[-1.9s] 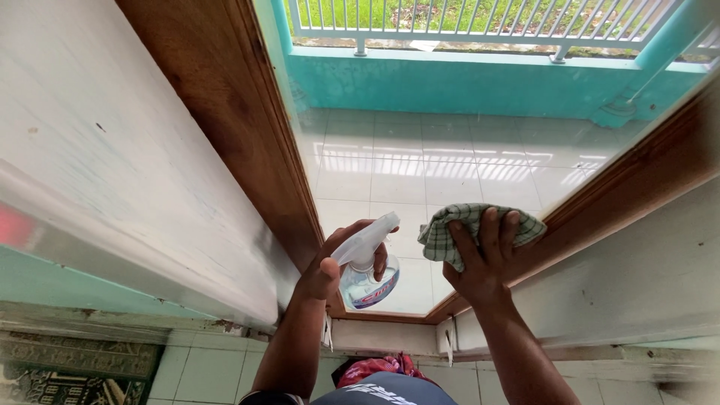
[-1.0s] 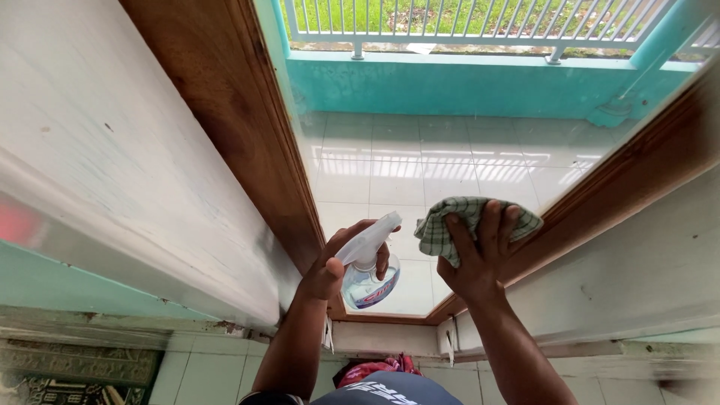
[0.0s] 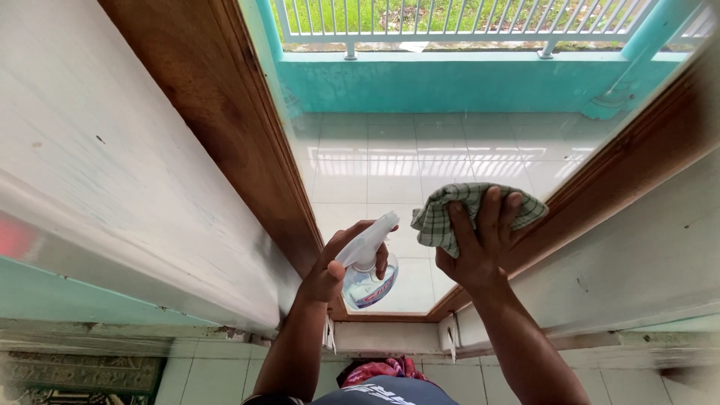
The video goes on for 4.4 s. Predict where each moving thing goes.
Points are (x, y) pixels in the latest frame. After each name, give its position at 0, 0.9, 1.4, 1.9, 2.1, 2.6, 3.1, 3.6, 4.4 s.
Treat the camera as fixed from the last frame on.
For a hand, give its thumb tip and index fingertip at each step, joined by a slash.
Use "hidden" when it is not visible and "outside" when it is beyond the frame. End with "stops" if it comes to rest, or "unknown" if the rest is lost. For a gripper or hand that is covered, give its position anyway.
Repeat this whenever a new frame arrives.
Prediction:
green checkered cloth: (472, 214) (480, 213) (468, 223) (470, 226) (470, 225) (469, 230) (476, 217) (465, 228) (463, 225)
left hand: (329, 271)/(394, 229) (327, 273)/(394, 229) (313, 276)/(391, 228) (317, 276)/(391, 229) (319, 276)/(390, 228) (321, 275)/(392, 228) (324, 275)/(393, 229) (325, 277)/(393, 228) (387, 271)/(398, 236)
right hand: (430, 244)/(450, 202) (437, 251)/(463, 198) (433, 254)/(454, 210) (434, 253)/(456, 214) (436, 247)/(455, 212) (438, 253)/(456, 218) (439, 245)/(458, 205) (426, 254)/(448, 218) (428, 248)/(444, 217)

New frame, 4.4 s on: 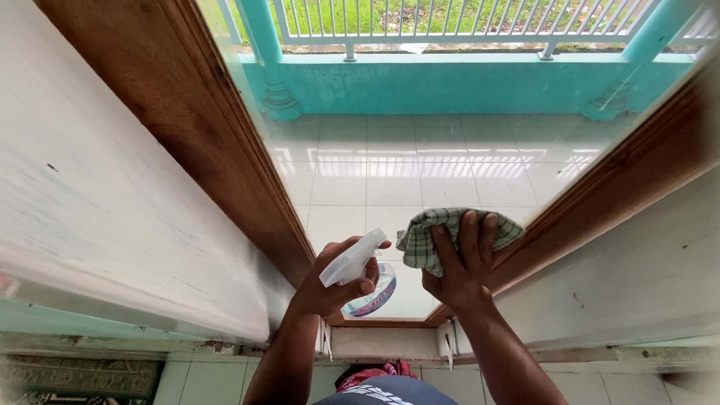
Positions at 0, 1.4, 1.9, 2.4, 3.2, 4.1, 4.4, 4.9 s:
clear spray bottle with white trigger: (362, 273) (363, 273) (359, 279) (354, 285) (348, 283) (345, 275) stops
green checkered cloth: (454, 235) (452, 234) (465, 218) (459, 237) (470, 231) (468, 231) (468, 227) (462, 236)
left hand: (375, 285)/(387, 248) (373, 292)/(386, 240) (373, 288)/(379, 242) (381, 288)/(378, 246) (372, 283)/(373, 243) (363, 284)/(369, 241) stops
right hand: (420, 258)/(435, 226) (425, 248)/(431, 223) (435, 234)/(443, 204) (437, 251)/(439, 226) (445, 245)/(450, 219) (440, 250)/(452, 220) (426, 254)/(450, 214) (424, 268)/(444, 223)

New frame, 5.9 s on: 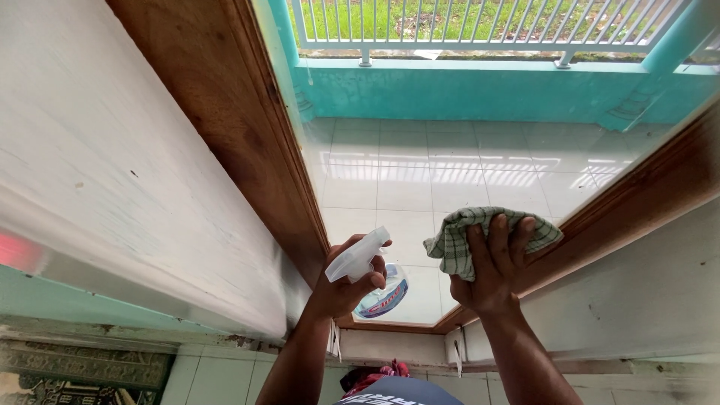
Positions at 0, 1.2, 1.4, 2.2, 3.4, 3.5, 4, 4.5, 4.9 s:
green checkered cloth: (487, 237) (488, 239) (484, 245) (483, 248) (478, 242) (477, 242) (472, 244) (473, 245) (478, 240)
right hand: (444, 268)/(471, 226) (441, 275)/(474, 227) (438, 274)/(469, 234) (440, 276)/(466, 237) (437, 270)/(459, 233) (435, 270)/(458, 232) (439, 263)/(452, 235) (436, 275)/(456, 235) (438, 274)/(462, 227)

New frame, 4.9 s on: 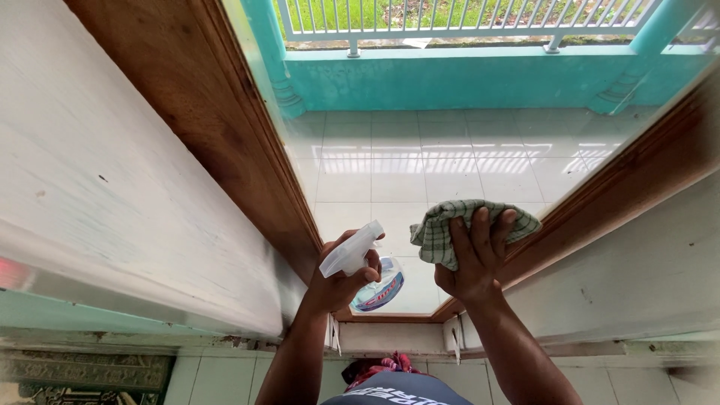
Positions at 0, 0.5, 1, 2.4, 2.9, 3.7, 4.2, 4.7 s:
clear spray bottle with white trigger: (366, 267) (363, 267) (363, 265) (365, 263) (364, 258) (365, 269) (365, 275) (368, 284)
right hand: (430, 265)/(452, 218) (429, 264)/(449, 229) (437, 272)/(453, 233) (439, 267)/(454, 226) (437, 257)/(450, 227) (433, 249)/(458, 214) (445, 249)/(451, 221) (451, 244)/(453, 216)

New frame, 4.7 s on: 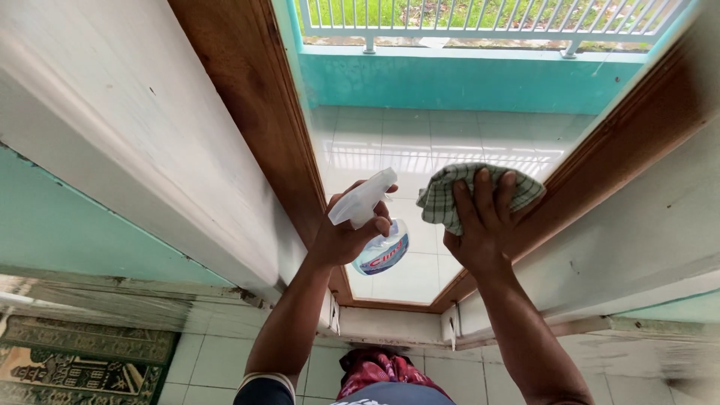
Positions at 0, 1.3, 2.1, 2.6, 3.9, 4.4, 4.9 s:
green checkered cloth: (476, 194) (486, 166) (482, 180) (473, 189) (481, 180) (489, 180) (485, 177)
right hand: (452, 213)/(456, 182) (458, 180)/(465, 150) (459, 193)/(461, 168) (452, 204)/(452, 180) (462, 196)/(460, 168) (467, 199)/(470, 167) (465, 191)/(465, 161)

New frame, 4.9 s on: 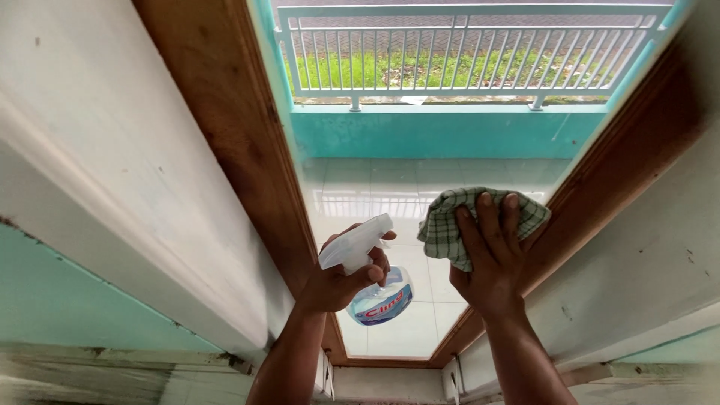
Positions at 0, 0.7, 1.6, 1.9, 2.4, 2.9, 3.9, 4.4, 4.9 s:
green checkered cloth: (478, 223) (476, 221) (470, 226) (466, 234) (464, 240) (467, 228) (454, 242) (458, 234) (457, 243)
right hand: (460, 237)/(457, 209) (455, 238)/(451, 211) (447, 244)/(445, 217) (442, 252)/(442, 225) (444, 253)/(442, 231) (446, 246)/(443, 222) (424, 256)/(432, 233) (422, 252)/(433, 226) (427, 268)/(437, 233)

